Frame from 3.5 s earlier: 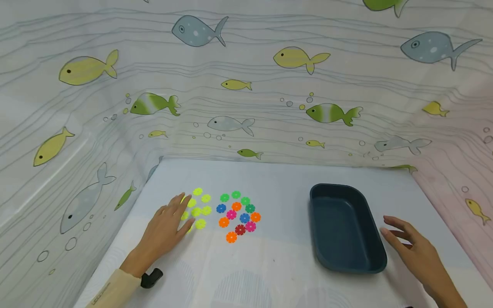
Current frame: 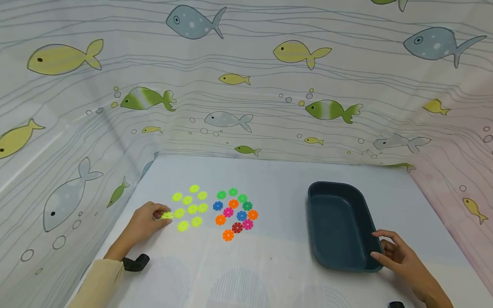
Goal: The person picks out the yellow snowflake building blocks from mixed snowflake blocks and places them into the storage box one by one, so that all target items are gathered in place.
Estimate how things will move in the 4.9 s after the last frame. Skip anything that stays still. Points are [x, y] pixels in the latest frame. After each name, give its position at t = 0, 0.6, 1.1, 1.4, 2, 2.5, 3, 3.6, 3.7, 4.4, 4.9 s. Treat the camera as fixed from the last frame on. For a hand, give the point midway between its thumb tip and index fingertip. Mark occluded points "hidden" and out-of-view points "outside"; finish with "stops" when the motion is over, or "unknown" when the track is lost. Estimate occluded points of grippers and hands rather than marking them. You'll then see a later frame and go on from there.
yellow snowflake block: [167, 216] [167, 216] [167, 216] [171, 214] [187, 207] [205, 201] [220, 198] [239, 199] [244, 200] [266, 206] [286, 208]
left hand: [165, 218] [164, 219] [164, 219] [167, 216] [184, 210] [203, 205] [218, 200] [237, 203] [242, 204] [264, 210] [285, 211]

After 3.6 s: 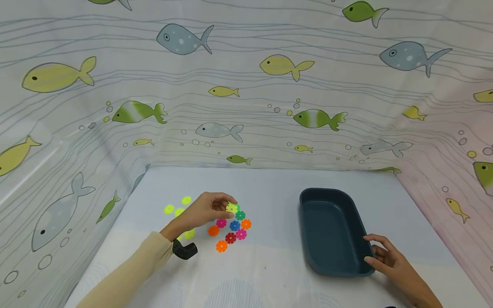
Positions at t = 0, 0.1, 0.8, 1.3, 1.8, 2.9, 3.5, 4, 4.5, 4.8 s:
yellow snowflake block: [232, 208] [236, 208] [258, 214] [278, 214] [301, 215] [339, 218] [338, 213] stops
left hand: [230, 212] [234, 213] [256, 218] [277, 218] [300, 218] [339, 222] [338, 215] stops

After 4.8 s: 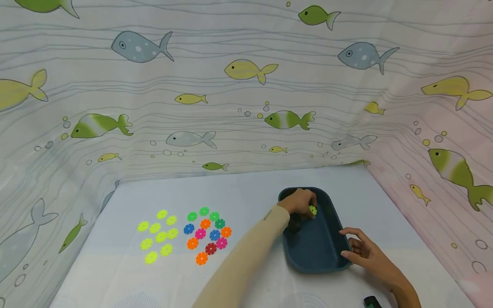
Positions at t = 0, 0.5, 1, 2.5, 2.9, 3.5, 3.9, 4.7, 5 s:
left hand: [311, 213] [311, 211] [315, 209] [284, 217] [265, 221] [241, 224] [225, 225] [202, 224] [187, 220]

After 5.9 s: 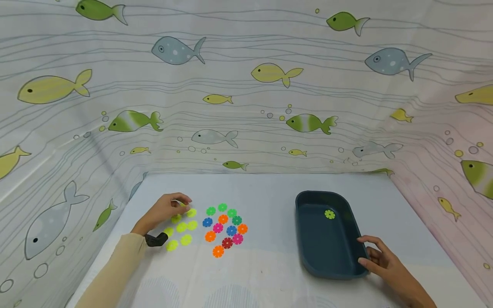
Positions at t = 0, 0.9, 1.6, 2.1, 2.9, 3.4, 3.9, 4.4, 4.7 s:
yellow snowflake block: [183, 204] [183, 205] [183, 204] [182, 203] [190, 200] [202, 200] [211, 201] [222, 203] [229, 204]
left hand: [184, 207] [180, 206] [181, 207] [180, 206] [187, 201] [199, 202] [208, 204] [219, 205] [225, 206]

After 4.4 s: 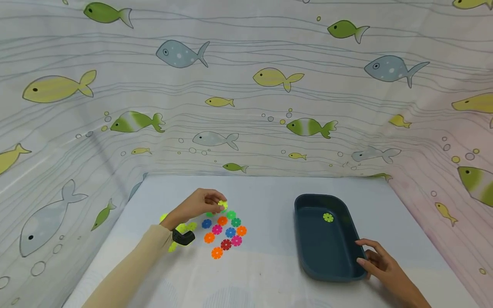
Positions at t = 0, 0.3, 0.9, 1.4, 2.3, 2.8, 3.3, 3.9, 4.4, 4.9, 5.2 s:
yellow snowflake block: [223, 204] [229, 205] [239, 209] [246, 207] [263, 210] [278, 217] [291, 216] [306, 225] [320, 231] [325, 232] [329, 232]
left hand: [219, 207] [225, 208] [236, 211] [243, 210] [261, 213] [275, 220] [288, 219] [304, 228] [318, 234] [323, 236] [327, 236]

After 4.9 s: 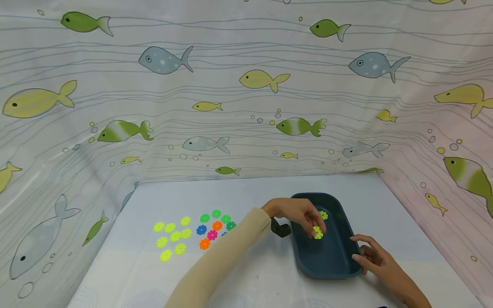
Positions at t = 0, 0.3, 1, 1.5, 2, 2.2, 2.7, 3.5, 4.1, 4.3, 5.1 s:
yellow snowflake block: [317, 232] [321, 232] [323, 230] [326, 226] stops
left hand: [316, 236] [320, 236] [322, 233] [323, 229] [324, 227] [325, 227] [326, 227] [326, 229] [325, 220] [322, 218] [304, 219]

